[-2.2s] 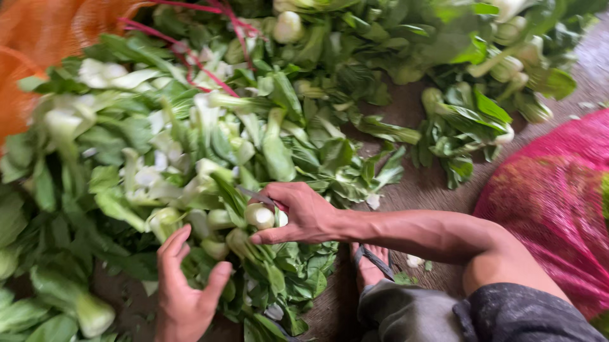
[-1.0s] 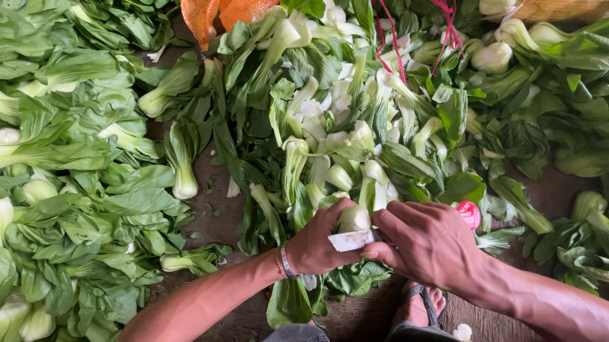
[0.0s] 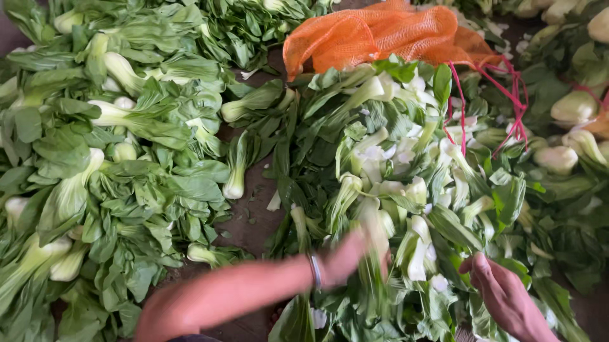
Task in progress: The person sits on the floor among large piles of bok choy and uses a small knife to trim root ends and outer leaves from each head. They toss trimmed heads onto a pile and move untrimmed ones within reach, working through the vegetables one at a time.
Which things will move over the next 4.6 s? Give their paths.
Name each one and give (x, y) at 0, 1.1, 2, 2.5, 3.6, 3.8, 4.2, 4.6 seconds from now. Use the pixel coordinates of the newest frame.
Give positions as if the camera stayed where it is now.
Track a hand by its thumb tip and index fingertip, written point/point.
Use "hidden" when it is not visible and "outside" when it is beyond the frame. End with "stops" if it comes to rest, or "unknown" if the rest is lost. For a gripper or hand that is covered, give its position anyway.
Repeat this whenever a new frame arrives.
small knife with pink-red handle: hidden (524, 208) (410, 250) (434, 279) (483, 234) (461, 228) (436, 255) (449, 255)
medium leafy bok choy head: hidden hidden (442, 267) (403, 248) (365, 201) (376, 202) (401, 225) (408, 243)
left hand: (364, 212)/(388, 234) (351, 248)/(343, 214) (353, 257)/(348, 213) (377, 251)/(385, 208) (347, 172)/(381, 174) (378, 205)/(388, 163) (411, 257)/(413, 203) (415, 274)/(414, 217)
right hand: (477, 255)/(466, 272) (525, 219)/(530, 213) (409, 289)/(420, 244) (403, 244)/(414, 191) (459, 237)/(467, 196) (461, 249)/(459, 216) (432, 268)/(461, 256) (419, 269)/(438, 222)

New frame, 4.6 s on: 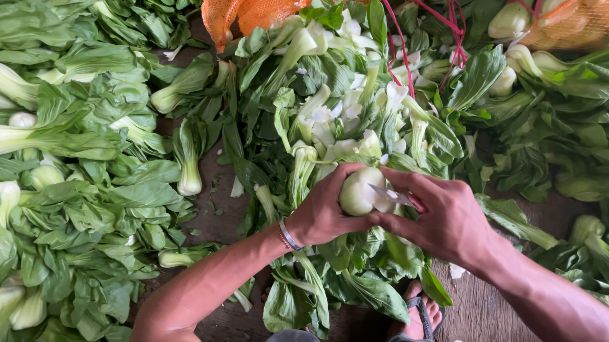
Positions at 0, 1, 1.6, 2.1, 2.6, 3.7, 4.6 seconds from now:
small knife with pink-red handle: (404, 199) (423, 153) (385, 205) (394, 202) (437, 136) (407, 187) (463, 178)
medium leafy bok choy head: (364, 197) (329, 176) (369, 187) (366, 196) (360, 221) (372, 196) (427, 233)
left hand: (377, 225)/(366, 169) (317, 173)/(337, 135) (384, 222)/(371, 164) (382, 219)/(360, 167) (381, 231)/(360, 188) (391, 222)/(357, 176) (387, 219)/(380, 163)
right hand: (379, 221)/(389, 168) (427, 171)/(435, 146) (387, 215)/(410, 203) (384, 213)/(415, 200) (448, 148)/(467, 155) (376, 226)/(377, 171) (441, 229)/(409, 191)

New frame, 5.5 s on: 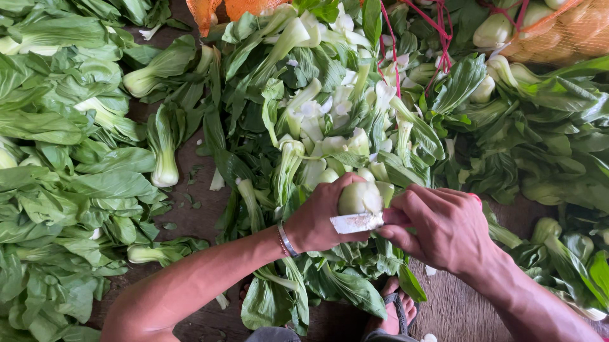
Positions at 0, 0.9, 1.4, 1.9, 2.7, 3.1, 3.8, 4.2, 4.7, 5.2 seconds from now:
small knife with pink-red handle: (376, 220) (416, 165) (442, 174) (462, 182) (605, 211) hidden hidden hidden (491, 192) (439, 220)
medium leafy bok choy head: (360, 202) (368, 249) hidden hidden hidden hidden hidden hidden hidden hidden
small bok choy head: (160, 253) (160, 253) (160, 253) (160, 253) (160, 253) (160, 253) (182, 242) hidden hidden hidden
large bok choy head: hidden hidden hidden hidden hidden hidden hidden hidden (439, 120) (289, 116)
left hand: (373, 238)/(368, 187) (370, 249)/(370, 239) outside (267, 173)/(254, 152) (244, 238)/(221, 228) (256, 250)/(227, 234) (142, 269)/(130, 236) outside (333, 178)/(384, 177) (263, 125)/(254, 85)
right hand: (378, 232)/(400, 215) (424, 173)/(431, 179) (433, 167)/(428, 175) (463, 189)/(470, 196) (595, 200)/(602, 201) (395, 182)/(401, 178) (241, 302)/(241, 294) (383, 166)/(387, 157) (502, 142)/(514, 95) (411, 222)/(436, 187)

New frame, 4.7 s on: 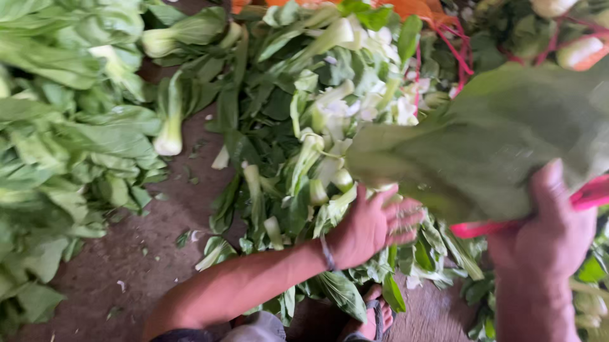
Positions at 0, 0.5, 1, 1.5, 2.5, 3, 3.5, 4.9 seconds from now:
small knife with pink-red handle: (519, 221) (435, 241) (539, 164) (470, 140) (469, 170) (426, 150) (491, 145) (419, 155)
large bok choy head: (481, 147) (333, 114) (406, 72) (368, 162) (364, 140) (383, 132) (400, 155) (369, 151)
left hand: (358, 182)/(397, 191) (312, 116)/(301, 76) (412, 134)/(364, 9) (396, 165)/(388, 57) (357, 172)/(361, 91) (394, 171)/(363, 82) (407, 191)/(392, 99) (371, 164)/(378, 96)
right hand: (542, 179)/(554, 139) (408, 239)/(437, 210) (478, 174)/(503, 132) (439, 137)/(430, 129) (420, 196)/(427, 156) (376, 179)/(437, 107) (456, 134)/(460, 146) (443, 168)/(446, 160)

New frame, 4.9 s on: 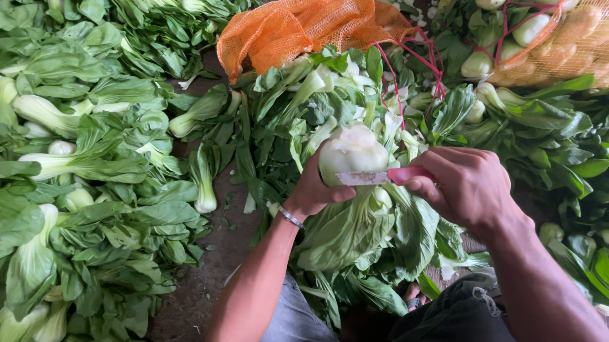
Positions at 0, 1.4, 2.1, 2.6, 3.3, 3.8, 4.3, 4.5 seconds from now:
small knife with pink-red handle: (385, 177) (399, 185) (398, 191) (407, 144) (413, 180) (474, 142) (478, 123) (437, 126)
large bok choy head: (351, 181) (350, 189) (353, 215) (351, 219) (361, 175) (310, 173) (251, 212) (307, 185)
outer bok choy leaf with white stalk: hidden hidden hidden hidden hidden (390, 201) (415, 172) hidden
left hand: (351, 193)/(350, 133) (349, 226)/(343, 148) (341, 243)/(362, 170) (326, 236)/(354, 175) (373, 212)/(338, 138) (263, 154)/(294, 130) (208, 154)/(260, 129) (237, 148)/(290, 120)
right hand: (403, 184)/(410, 174) (404, 196)/(419, 182) (404, 205)/(409, 189) (418, 150)/(441, 162) (377, 209)/(394, 152) (438, 152)/(451, 115) (439, 130)/(469, 96) (415, 132)/(432, 109)

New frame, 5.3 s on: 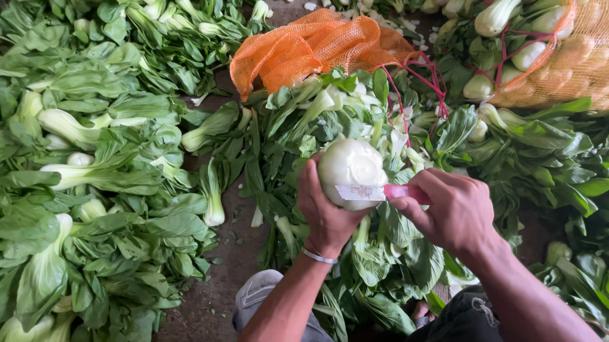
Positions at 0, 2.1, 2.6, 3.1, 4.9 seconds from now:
small knife with pink-red handle: (385, 192) hidden hidden (477, 162) (458, 146)
large bok choy head: (352, 176) (47, 318) outside hidden hidden
left hand: (383, 193)/(312, 159) outside/(13, 335) outside (274, 296)/(270, 246) unknown

